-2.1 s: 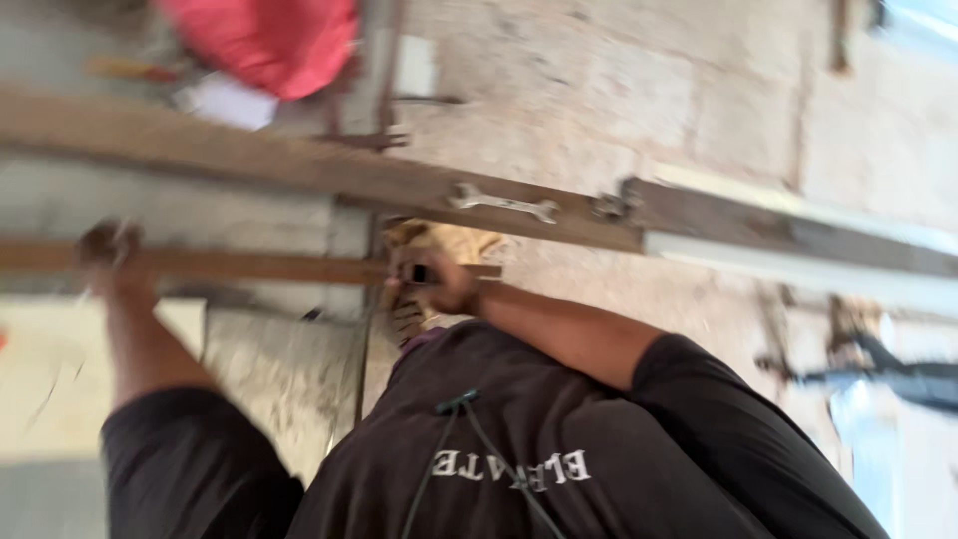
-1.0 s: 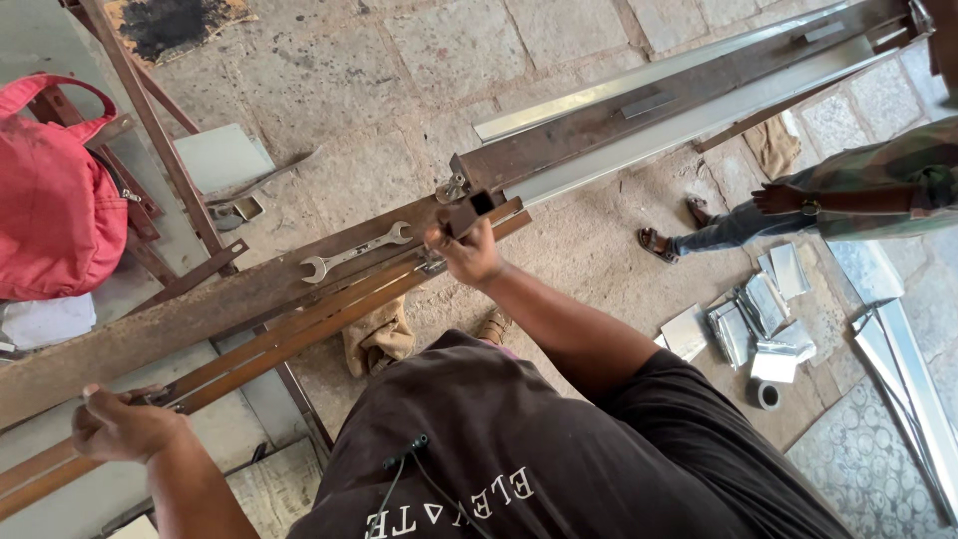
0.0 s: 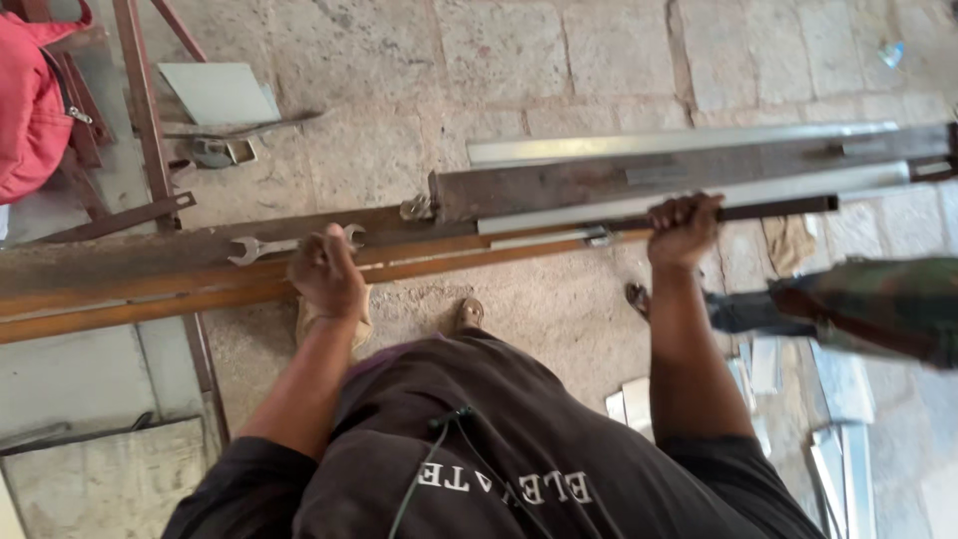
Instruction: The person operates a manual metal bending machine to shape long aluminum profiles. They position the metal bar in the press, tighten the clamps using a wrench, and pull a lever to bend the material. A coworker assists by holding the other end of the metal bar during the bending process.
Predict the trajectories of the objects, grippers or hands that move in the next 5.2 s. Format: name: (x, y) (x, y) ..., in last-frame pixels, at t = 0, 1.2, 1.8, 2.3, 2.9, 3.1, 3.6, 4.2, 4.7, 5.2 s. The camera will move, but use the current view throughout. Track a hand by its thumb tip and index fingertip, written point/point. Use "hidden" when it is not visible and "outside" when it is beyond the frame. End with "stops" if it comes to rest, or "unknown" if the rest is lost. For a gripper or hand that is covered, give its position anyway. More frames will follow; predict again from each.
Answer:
rusty bending bar with two lever handles: (322, 275) (677, 259) (687, 263) (753, 282) (744, 265) (710, 239) (710, 213) (703, 200) (684, 220) (745, 227)
metal clamp nut: (416, 208) (416, 208) (416, 208) (416, 208) (416, 208) (416, 208) (311, 188) (311, 192) (317, 182) (354, 197)
left hand: (328, 229)/(344, 251) (465, 280)/(389, 219) (460, 266)/(448, 254) (564, 294)/(551, 244) (322, 233)/(321, 231) (335, 213)/(329, 201) (353, 195)/(357, 176) (358, 207)/(349, 184) (341, 206)/(337, 170) (336, 195)/(336, 166)

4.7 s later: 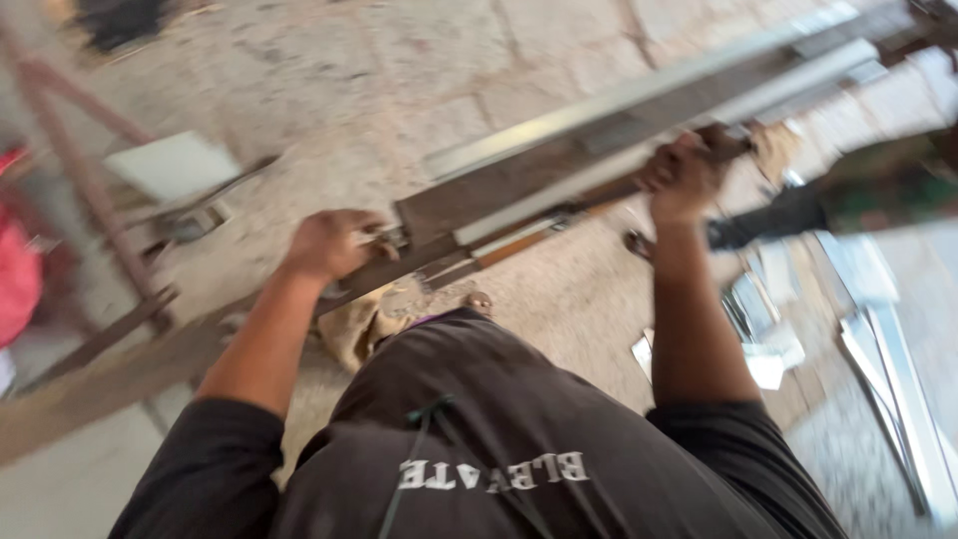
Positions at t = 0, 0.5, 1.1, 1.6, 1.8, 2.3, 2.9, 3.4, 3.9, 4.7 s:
rusty bending bar with two lever handles: (718, 157) (790, 150) (768, 145) (782, 144) (784, 143) (760, 133) (754, 128) (751, 131) (744, 138) (742, 137)
metal clamp nut: (386, 240) (398, 241) (393, 249) (405, 241) (404, 247) (399, 242) stops
left hand: (386, 246)/(371, 214) (377, 237)/(367, 210) (380, 246)/(369, 220) (398, 248)/(396, 230) (381, 236)/(377, 219) (379, 224)/(368, 205) (385, 227)/(372, 199) (376, 218)/(357, 194) (378, 219)/(357, 194) (395, 240)/(380, 210)
right hand: (692, 137)/(698, 143) (688, 141)/(685, 162) (673, 144)/(676, 163) (681, 140)/(688, 152) (682, 132)/(692, 144) (681, 120)/(689, 133) (681, 119)/(692, 130) (668, 122)/(680, 129) stops

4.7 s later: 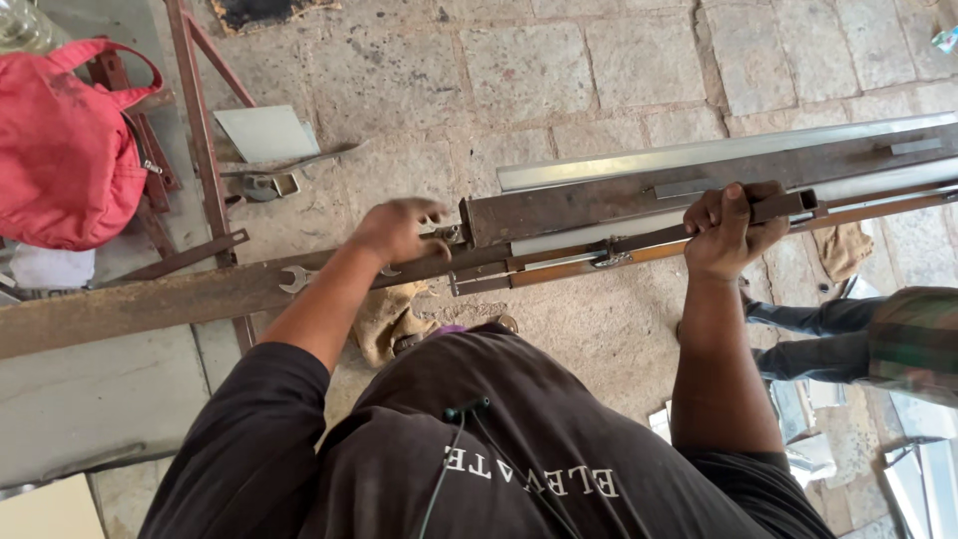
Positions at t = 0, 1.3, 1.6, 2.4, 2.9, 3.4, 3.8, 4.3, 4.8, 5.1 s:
silver double open-ended wrench: (332, 274) (332, 274) (332, 274) (332, 274) (332, 274) (332, 274) (352, 269) (374, 264) (390, 277) (398, 230)
rusty bending bar with two lever handles: (808, 219) (799, 183) (813, 183) (833, 222) (833, 214) (839, 218) (802, 224) (821, 219) (827, 206) (824, 210)
metal clamp nut: (448, 235) (433, 244) (430, 239) (415, 237) (416, 236) (423, 235) (421, 235) (421, 235) (420, 239) (429, 231)
left hand: (443, 236)/(435, 205) (453, 267)/(431, 230) (448, 253)/(430, 228) (433, 247)/(409, 231) (441, 249)/(412, 242) (413, 250)/(395, 213) (305, 231)/(306, 223) (355, 255)/(339, 254) (372, 281)/(371, 282) (373, 210)/(378, 217)
right hand: (736, 186)/(746, 193) (592, 228)/(628, 212) (593, 225)/(624, 210) (585, 233)/(613, 216) stops

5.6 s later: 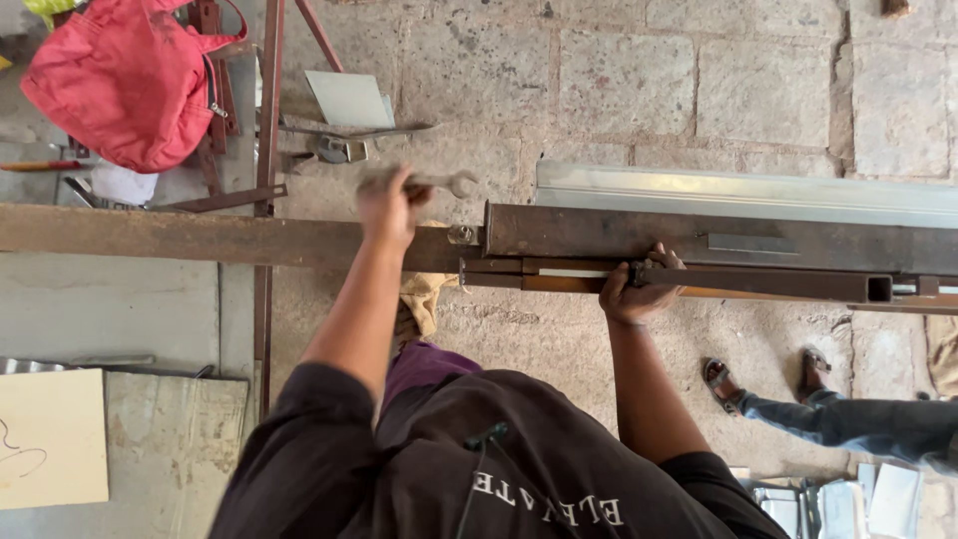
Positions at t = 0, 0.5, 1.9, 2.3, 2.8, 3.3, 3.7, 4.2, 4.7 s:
silver double open-ended wrench: (419, 183) (410, 244) (397, 249) (406, 237) (464, 200) (398, 210) (402, 243) (398, 244) (451, 192)
rusty bending bar with two lever handles: (922, 290) (923, 307) (911, 301) (922, 289) (925, 278) (927, 286) (931, 305) (930, 306) (934, 267)
metal clamp nut: (463, 235) (464, 229) (451, 229) (461, 233) (444, 246) (450, 230) (454, 229) (454, 233) (451, 237)
left hand: (412, 169)/(413, 171) (399, 238)/(407, 245) (378, 243)/(382, 242) (390, 224)/(390, 227) (491, 160)/(482, 166) (332, 179)/(366, 177) (338, 245)/(354, 226) (338, 240)/(361, 231) (447, 133)/(445, 159)

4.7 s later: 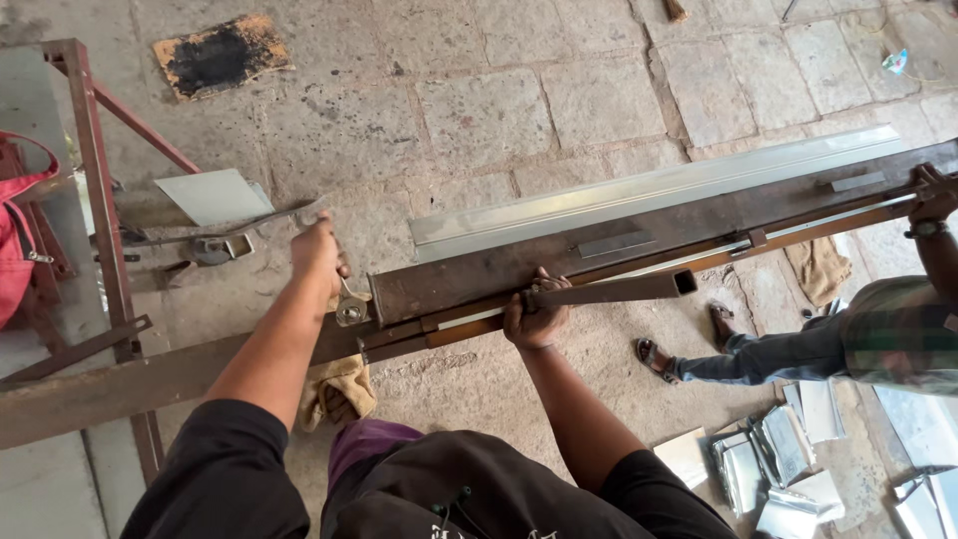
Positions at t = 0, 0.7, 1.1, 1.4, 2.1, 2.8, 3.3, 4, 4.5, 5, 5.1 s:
silver double open-ended wrench: (337, 269) (286, 311) (227, 350) (249, 353) (233, 317) stops
rusty bending bar with two lever handles: (751, 243) (757, 265) (766, 274) (762, 272) (739, 264) (721, 252) (718, 255) (712, 263) (723, 207) (722, 230) (717, 242)
metal clamp nut: (352, 311) (334, 331) (334, 275) stops
long silver sheet metal strip: (718, 250) (718, 250) (718, 250) (718, 250) hidden hidden hidden (612, 234) (626, 191) (653, 201) (652, 211)
left hand: (320, 212)/(324, 238) (206, 310)/(222, 295) (127, 348)/(162, 336) (159, 347)/(177, 338) (351, 294)/(349, 291) (628, 292)/(645, 280) (671, 289)/(603, 254) (544, 410)/(541, 392) (530, 422)/(529, 410) (507, 425)/(509, 416) (502, 431)/(505, 422)
right hand: (521, 295)/(540, 283) (521, 295)/(545, 271) (527, 296)/(549, 274) (525, 298)/(547, 276) (528, 309)/(560, 282) (565, 248)/(617, 260) (541, 281)/(606, 269) (512, 425)/(571, 392) (510, 418)/(560, 389) (517, 404)/(536, 385) (527, 404)/(541, 389)

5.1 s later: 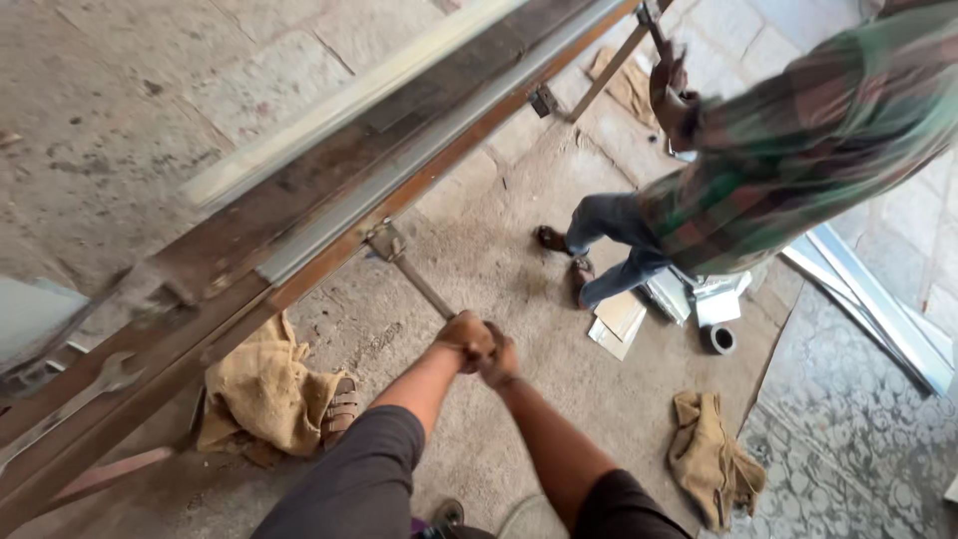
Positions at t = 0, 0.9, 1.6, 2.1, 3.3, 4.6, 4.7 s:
silver double open-ended wrench: (63, 412) (63, 412) (63, 412) (63, 412) (63, 412) (71, 362) (102, 359)
rusty bending bar with two lever handles: (534, 90) (276, 278) (267, 271) (208, 349) outside outside outside
long silver sheet metal strip: (479, 102) (496, 71) stops
left hand: (462, 364)/(462, 356) outside (294, 293)/(297, 298) (229, 363)/(234, 364) outside (111, 344)/(98, 347) (114, 347)/(102, 356)
right hand: (470, 327)/(481, 310) outside (524, 289)/(544, 262) (539, 295)/(553, 287) outside (399, 260)/(391, 260) (400, 252)/(392, 253)

